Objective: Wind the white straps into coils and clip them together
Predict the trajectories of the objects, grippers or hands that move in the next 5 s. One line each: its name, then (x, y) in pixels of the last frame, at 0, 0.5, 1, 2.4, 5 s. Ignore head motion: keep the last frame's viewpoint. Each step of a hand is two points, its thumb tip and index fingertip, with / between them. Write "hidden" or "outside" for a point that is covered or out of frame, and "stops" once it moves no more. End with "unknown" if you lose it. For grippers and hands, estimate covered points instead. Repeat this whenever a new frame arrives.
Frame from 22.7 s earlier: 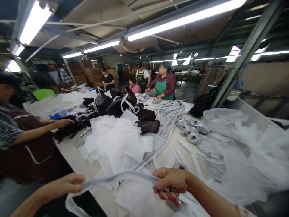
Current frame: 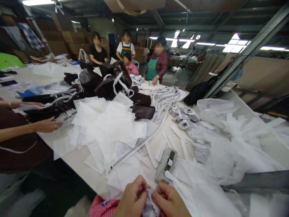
white strap with metal clasps: (149, 209) (148, 209) (152, 215) (157, 199) (120, 165)
small white wrapping piece: (150, 193) (150, 193) (154, 208) (162, 192) hidden
left hand: (146, 194)/(146, 194) (146, 197)/(148, 201) (149, 203)/(151, 209) (161, 215)/(156, 197) (114, 163)/(114, 162)
right hand: (151, 192)/(157, 201) (151, 192)/(156, 198) (150, 194)/(154, 203) (160, 174)/(164, 182) (154, 148)/(151, 146)

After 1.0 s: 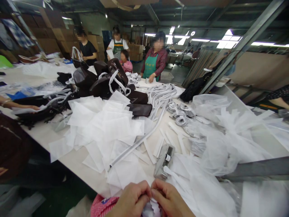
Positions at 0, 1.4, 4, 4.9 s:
white strap with metal clasps: (151, 209) (155, 194) (119, 164) (140, 164)
small white wrapping piece: (153, 203) (160, 187) hidden hidden
flat white paper strip: hidden hidden (149, 141) (158, 158)
left hand: (148, 198)/(150, 204) (159, 209)/(154, 192) (113, 162)/(113, 161) (128, 154)/(131, 151)
right hand: (149, 190)/(152, 198) (158, 170)/(162, 177) (152, 145)/(149, 143) (148, 166)/(147, 166)

